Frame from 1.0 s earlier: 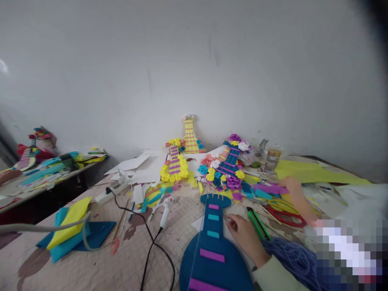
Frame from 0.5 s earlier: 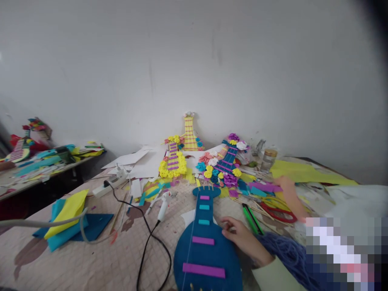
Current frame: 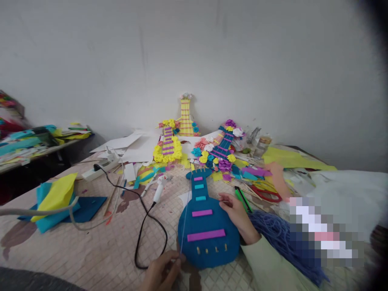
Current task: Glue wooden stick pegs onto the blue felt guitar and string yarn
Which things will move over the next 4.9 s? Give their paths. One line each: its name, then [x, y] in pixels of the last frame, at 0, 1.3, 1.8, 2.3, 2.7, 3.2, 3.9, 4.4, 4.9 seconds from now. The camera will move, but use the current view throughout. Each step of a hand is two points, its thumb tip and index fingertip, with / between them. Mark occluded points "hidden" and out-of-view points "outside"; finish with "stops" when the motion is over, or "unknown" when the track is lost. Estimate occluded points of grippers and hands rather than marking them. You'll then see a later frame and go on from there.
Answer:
blue felt guitar with pegs: [203, 215] [203, 207] [203, 206] [202, 208] stops
blue yarn strand: [184, 222] [191, 218] [193, 216] [194, 214] [193, 215] stops
left hand: [182, 261]/[184, 263] [183, 267]/[185, 276] [190, 271]/[189, 279] [190, 265]/[188, 271] [188, 264]/[187, 266] [198, 263]/[197, 268] [193, 262]/[191, 269] [186, 247]/[195, 239] [183, 248]/[194, 239]
right hand: [220, 203]/[219, 196] [221, 200]/[218, 196] [221, 201]/[218, 196] [220, 205]/[217, 197] [204, 236]/[187, 225] [200, 246]/[186, 227] [198, 255]/[196, 255] [195, 261]/[194, 265] [200, 255]/[195, 259]

